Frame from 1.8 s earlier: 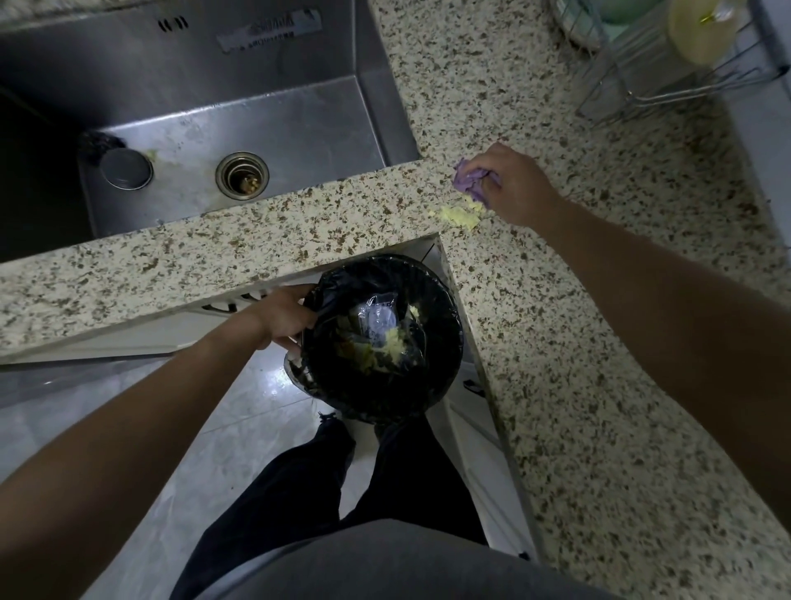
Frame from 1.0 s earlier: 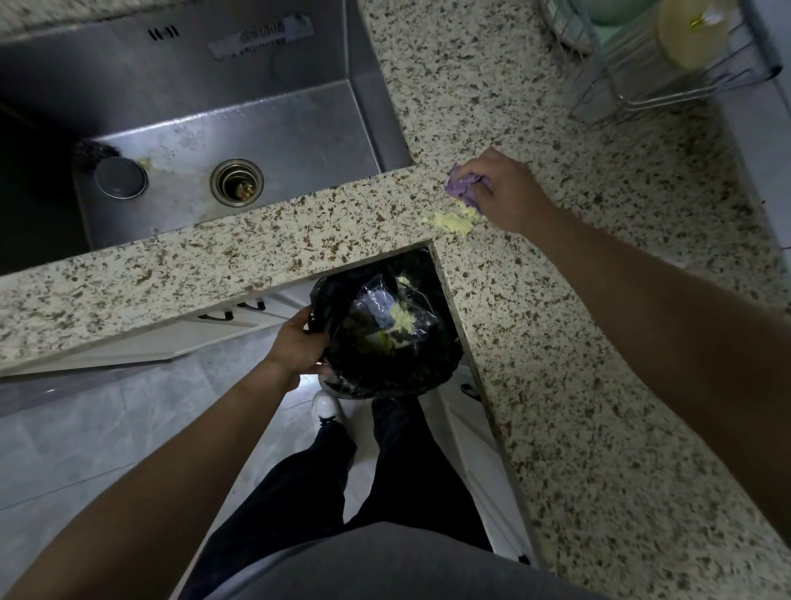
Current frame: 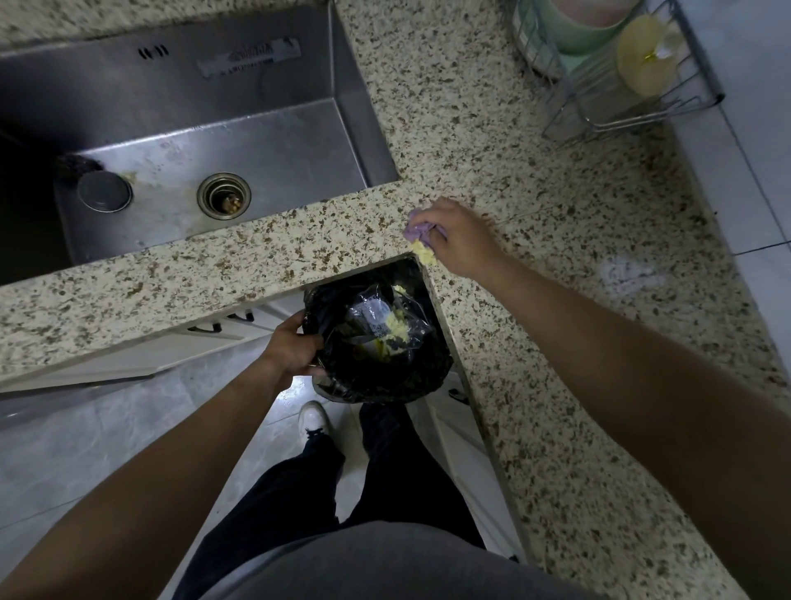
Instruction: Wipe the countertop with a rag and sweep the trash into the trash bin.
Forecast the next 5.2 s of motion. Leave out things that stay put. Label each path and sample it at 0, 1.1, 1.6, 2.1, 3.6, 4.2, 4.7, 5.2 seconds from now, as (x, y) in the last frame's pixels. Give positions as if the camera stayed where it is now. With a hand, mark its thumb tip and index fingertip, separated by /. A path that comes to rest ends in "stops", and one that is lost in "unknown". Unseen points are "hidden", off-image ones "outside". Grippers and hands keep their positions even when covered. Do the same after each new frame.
purple rag: (419, 229) (500, 163) (491, 199) (422, 268) (429, 503) outside outside outside
black lined trash bin: (377, 333) (380, 332) (379, 333) (377, 340) (395, 513) outside outside outside
left hand: (325, 343)/(320, 315) (325, 340)/(322, 315) (325, 340)/(323, 317) (327, 347)/(318, 319) (330, 465)/(337, 426) (366, 550)/(382, 518) outside/(387, 587) (389, 595)/(400, 574)
right hand: (430, 232)/(411, 227) (514, 149)/(496, 148) (498, 194)/(481, 202) (427, 273)/(413, 273) (442, 509)/(444, 494) outside outside outside

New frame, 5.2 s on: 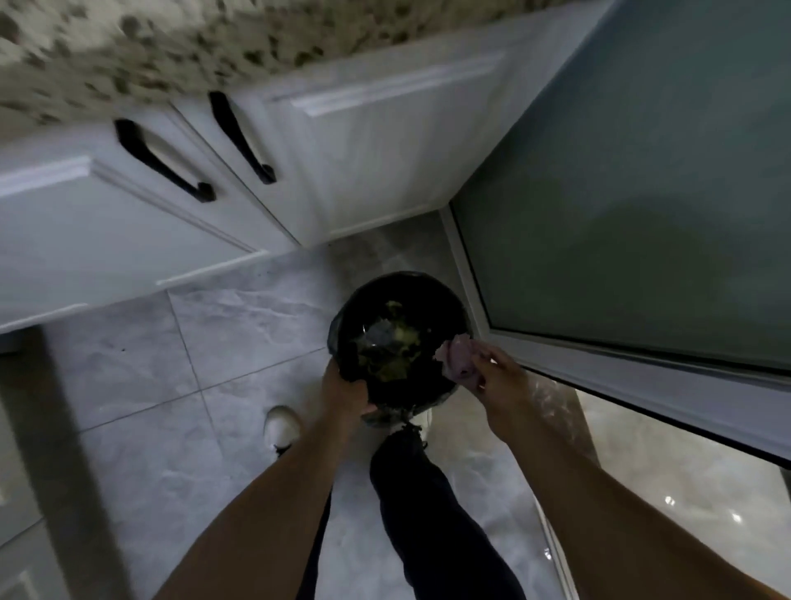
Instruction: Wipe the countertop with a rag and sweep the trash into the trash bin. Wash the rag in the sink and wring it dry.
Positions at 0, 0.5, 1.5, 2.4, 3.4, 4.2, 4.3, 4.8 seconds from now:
purple rag: (460, 361) (462, 335) (347, 364) hidden hidden hidden hidden hidden
black lined trash bin: (399, 344) (406, 323) (338, 400) hidden hidden hidden hidden hidden
left hand: (368, 377)/(356, 354) (374, 365)/(364, 337) (50, 563)/(80, 546) unknown
right hand: (471, 359)/(465, 350) (476, 335)/(472, 323) (378, 364)/(355, 353) unknown

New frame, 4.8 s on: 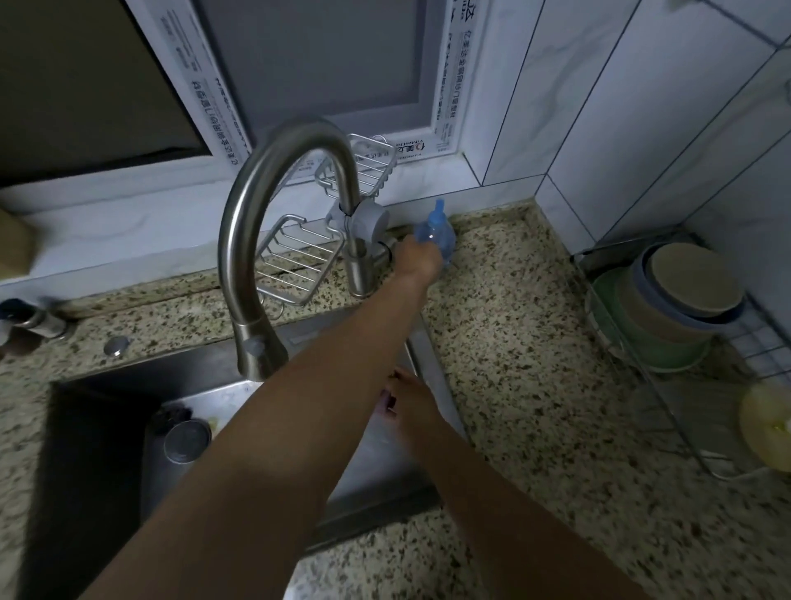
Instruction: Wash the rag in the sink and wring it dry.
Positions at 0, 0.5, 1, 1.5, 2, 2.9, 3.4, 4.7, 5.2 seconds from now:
purple rag: (386, 401) (364, 396) (295, 398) (299, 383) (294, 403) (289, 411) (277, 400) (279, 403) (281, 391)
left hand: (428, 250)/(423, 246) (318, 419)/(332, 427) (201, 466)/(215, 464) (200, 477)/(211, 474) (209, 473)/(221, 470) (268, 417)/(258, 423) (232, 404)/(233, 412) (242, 420)/(245, 421) (244, 403)/(258, 401)
right hand: (379, 378)/(375, 383) (375, 390)/(356, 386) (306, 392)/(302, 382) (306, 374)/(303, 363) (306, 398)/(296, 391) (293, 394)/(293, 392) (308, 386)/(301, 374) (306, 371)/(306, 367) (272, 377)/(270, 356)

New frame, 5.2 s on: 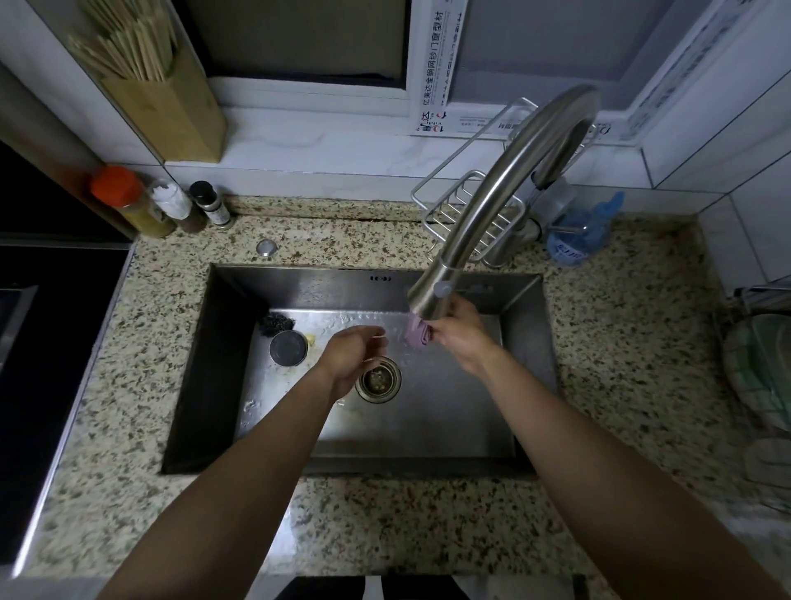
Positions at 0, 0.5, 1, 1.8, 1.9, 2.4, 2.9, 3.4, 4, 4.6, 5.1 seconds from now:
purple rag: (419, 332) (416, 342) (410, 358) (410, 352) (414, 354) (441, 339) (397, 377) (399, 341) (401, 341) (412, 356) (455, 359)
left hand: (375, 332)/(384, 334) (407, 341)/(413, 339) (390, 348)/(390, 348) (397, 360)/(396, 354) (401, 364)/(398, 356) (421, 346)/(419, 335) (375, 376)/(383, 359) (383, 353)/(378, 349) (396, 326)/(410, 331) (394, 327)/(413, 327) (401, 302)/(445, 332)
right hand: (414, 317)/(416, 298) (425, 334)/(426, 322) (445, 355)/(436, 340) (442, 339)/(449, 339) (447, 340)/(453, 341) (475, 331)/(474, 332) (425, 375)/(426, 374) (420, 331)/(424, 312) (408, 371)/(417, 343) (446, 342)/(432, 342) (490, 338)/(486, 337)

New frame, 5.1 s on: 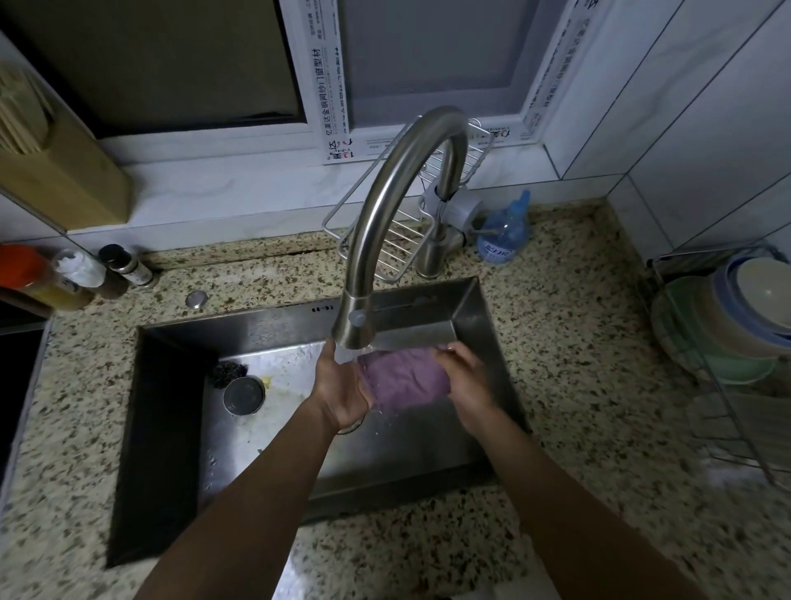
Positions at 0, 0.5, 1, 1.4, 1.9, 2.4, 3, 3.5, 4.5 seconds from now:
purple rag: (403, 377) (360, 379) (346, 374) (339, 379) (331, 396) (348, 393) (361, 398) (365, 419) (398, 429)
left hand: (339, 331)/(390, 352) (357, 386)/(362, 362) (328, 361)/(342, 348) (315, 362)/(336, 354) (322, 408)/(327, 375) (314, 387)/(330, 385) (337, 401)/(324, 384) (339, 391)/(350, 403) (374, 408)/(370, 424)
right hand: (432, 350)/(428, 351) (445, 311)/(442, 312) (484, 247)/(489, 242) (471, 281)/(472, 270) (355, 378)/(347, 372) (384, 381)/(368, 370) (379, 387)/(379, 370) (374, 381)/(383, 395) (417, 399)/(418, 401)

